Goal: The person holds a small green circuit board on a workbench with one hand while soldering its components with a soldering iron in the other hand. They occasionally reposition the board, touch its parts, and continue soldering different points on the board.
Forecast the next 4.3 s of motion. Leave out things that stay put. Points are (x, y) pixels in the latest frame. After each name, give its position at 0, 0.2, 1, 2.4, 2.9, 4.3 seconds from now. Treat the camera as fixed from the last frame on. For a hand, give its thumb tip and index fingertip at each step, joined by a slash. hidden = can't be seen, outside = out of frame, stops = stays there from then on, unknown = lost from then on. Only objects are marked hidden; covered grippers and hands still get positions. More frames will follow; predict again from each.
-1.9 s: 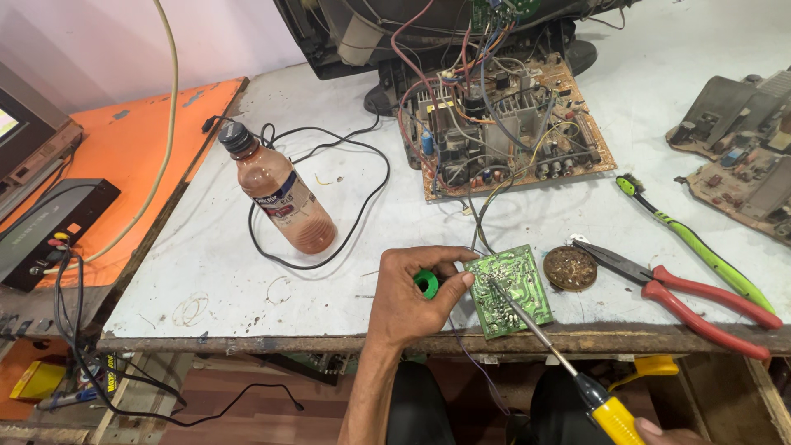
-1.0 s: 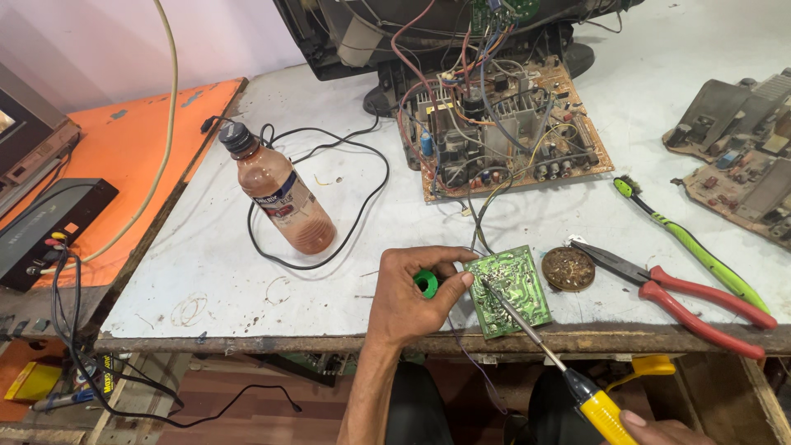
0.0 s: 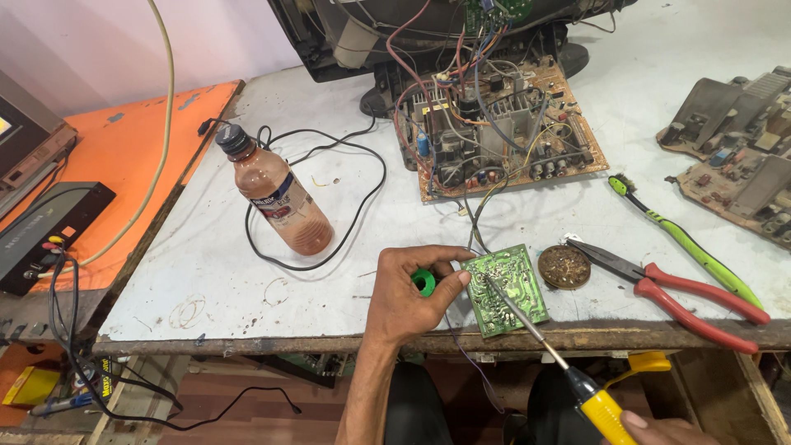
small green circuit board: (504, 290) (504, 290) (505, 290) (497, 309) stops
yellow-handled soldering iron: (585, 389) (574, 386) (582, 390) (560, 191) (503, 176) (484, 170)
green solder wire spool: (424, 283) (424, 282) (423, 283) (416, 295) stops
left hand: (465, 276)/(471, 255) (465, 275)/(471, 255) (465, 275)/(471, 254) (461, 295)/(469, 272) stops
right hand: (602, 398)/(603, 430) (596, 398)/(596, 430) (591, 400)/(596, 435) (538, 82)/(552, 155) (465, 84)/(507, 134) (441, 82)/(494, 135)

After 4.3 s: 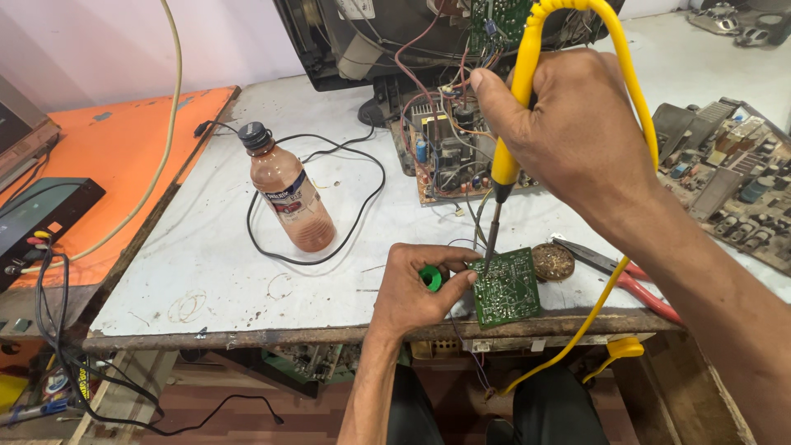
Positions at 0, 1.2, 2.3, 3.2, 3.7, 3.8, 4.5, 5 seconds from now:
yellow-handled soldering iron: (507, 158) (486, 170) (619, 364) (561, 385) (549, 388) (550, 386) (553, 390) (578, 387)
right hand: (477, 83)/(515, 130) (454, 97)/(503, 149) (665, 381)/(675, 373) (592, 421)/(595, 407) (574, 432)/(577, 407) (573, 429)/(573, 406) (572, 439)/(572, 412) (604, 433)/(611, 407)

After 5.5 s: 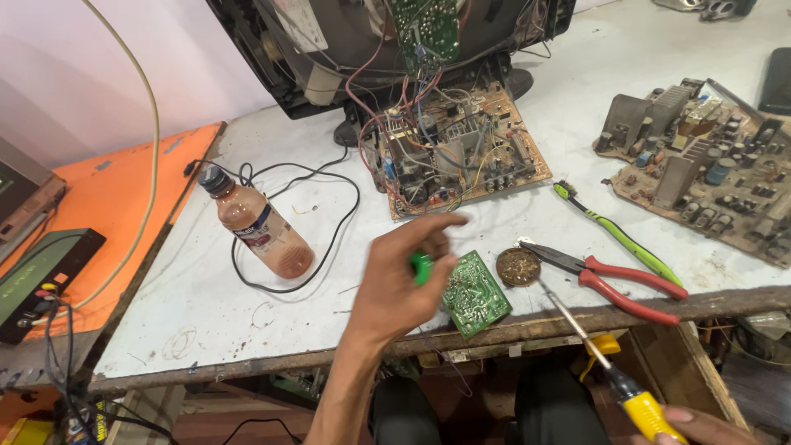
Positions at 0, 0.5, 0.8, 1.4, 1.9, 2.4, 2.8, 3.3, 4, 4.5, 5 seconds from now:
yellow-handled soldering iron: (627, 388) (680, 405) (699, 415) (651, 414) (579, 369) (577, 360) (573, 359) (570, 359) (567, 363) (575, 365) (578, 362)
green solder wire spool: (421, 267) (434, 259) (442, 254) (459, 243) (407, 306) (403, 293) (406, 294) (406, 295) (411, 299) (395, 295) (398, 293)
left hand: (452, 263)/(460, 225) (525, 250)/(543, 205) (538, 256)/(551, 212) (497, 234)/(487, 211) (429, 284)/(416, 262) (427, 278)/(411, 253) (428, 280)/(416, 256) (428, 280)/(416, 257) (431, 286)/(424, 260) (416, 281)/(404, 255) (419, 279)/(404, 253)
right hand: (651, 415)/(642, 396) (694, 425)/(680, 410) (706, 431)/(691, 416) (670, 414)/(656, 399) (618, 384)/(614, 369) (629, 372)/(622, 357) (621, 369)/(615, 360) (619, 372)/(616, 363) (615, 376)/(608, 369) (618, 375)/(612, 370) (628, 375)/(627, 366)

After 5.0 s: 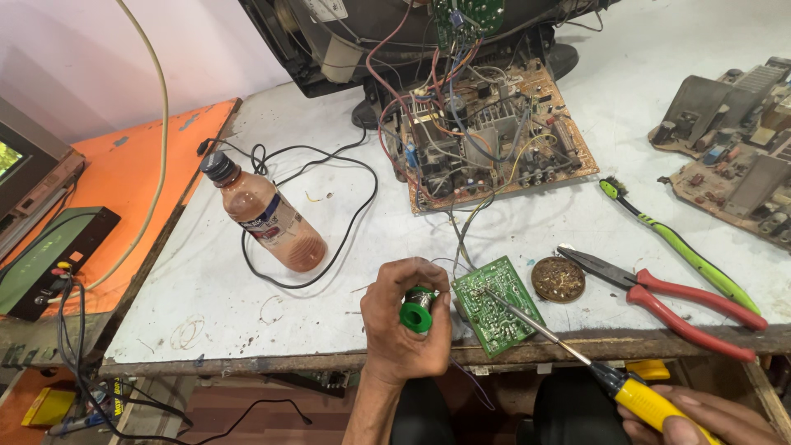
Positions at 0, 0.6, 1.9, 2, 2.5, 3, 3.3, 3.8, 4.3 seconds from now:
small green circuit board: (497, 307) (497, 307) (494, 330) (491, 329) (488, 324) (487, 318) stops
yellow-handled soldering iron: (612, 379) (614, 376) (708, 417) (703, 416) (653, 418) (597, 409) (608, 405) (598, 408) (588, 402)
left hand: (441, 294)/(426, 266) (441, 285)/(431, 262) (461, 309)/(468, 288) (460, 308)/(467, 287) (457, 296)/(464, 278) (456, 291)/(464, 274) stops
right hand: (672, 402)/(668, 389) (678, 403)/(670, 388) outside outside outside outside/(646, 438) outside/(653, 432) (644, 444)/(644, 432) outside/(631, 432)

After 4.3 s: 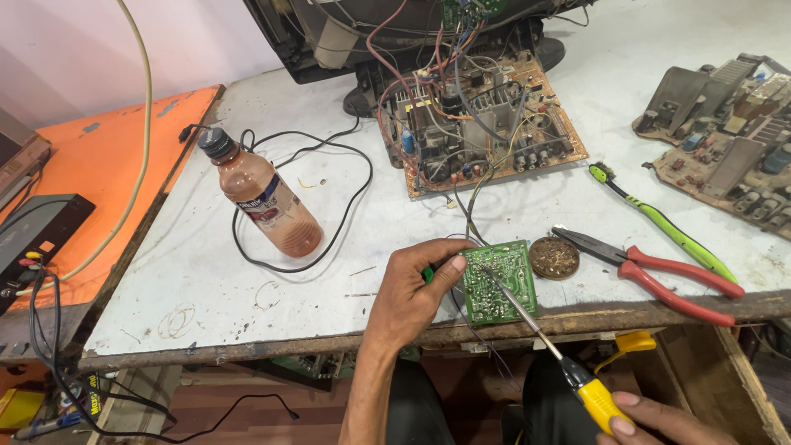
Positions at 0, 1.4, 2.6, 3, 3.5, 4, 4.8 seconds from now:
yellow-handled soldering iron: (580, 377) (578, 384) (614, 370) (618, 360) (617, 361) (610, 362) (585, 369)
right hand: (619, 416)/(620, 403) (611, 434)/(615, 403) (664, 414)/(671, 399) (667, 400)/(671, 390) (665, 407)/(680, 392) (653, 411)/(660, 391) (618, 432)/(612, 387)

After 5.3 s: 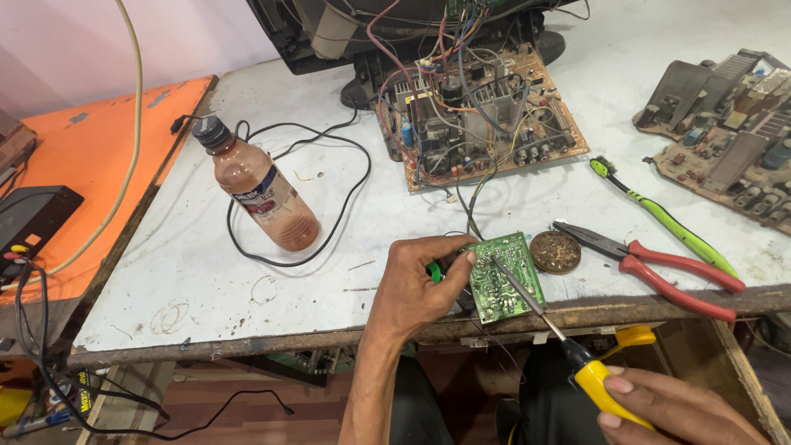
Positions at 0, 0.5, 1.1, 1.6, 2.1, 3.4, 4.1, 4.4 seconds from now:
yellow-handled soldering iron: (582, 360) (585, 357) (585, 359) (586, 357) (594, 356) stops
right hand: (620, 431)/(613, 381) (638, 441)/(622, 390) (634, 439)/(619, 388) (632, 438)/(620, 386) (625, 428)/(626, 399) (618, 398)/(633, 393) stops

